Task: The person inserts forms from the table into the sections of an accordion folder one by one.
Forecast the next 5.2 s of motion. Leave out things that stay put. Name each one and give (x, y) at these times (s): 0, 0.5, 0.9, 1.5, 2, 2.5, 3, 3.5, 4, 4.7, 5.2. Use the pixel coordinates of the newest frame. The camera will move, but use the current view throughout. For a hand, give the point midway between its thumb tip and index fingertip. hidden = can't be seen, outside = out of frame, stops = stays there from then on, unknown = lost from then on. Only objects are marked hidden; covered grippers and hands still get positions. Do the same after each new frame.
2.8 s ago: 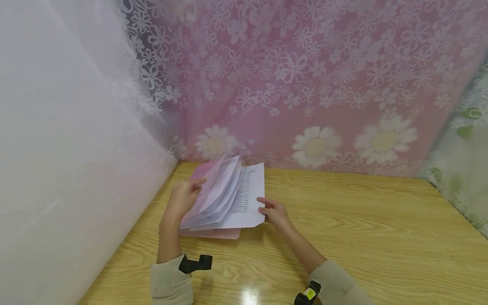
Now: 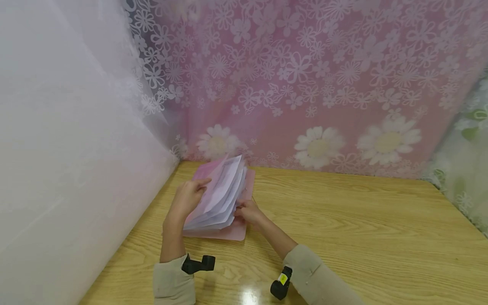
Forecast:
left hand: (214, 183) (213, 183) (214, 183) (216, 183) (220, 184) (230, 191) (238, 200) (243, 207) (249, 217) stops
right hand: (238, 207) (240, 205) (257, 207) (253, 221) stops

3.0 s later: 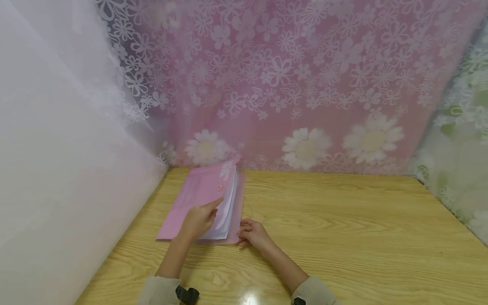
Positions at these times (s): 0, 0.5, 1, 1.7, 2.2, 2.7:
left hand: (225, 204) (230, 211) (236, 221) stops

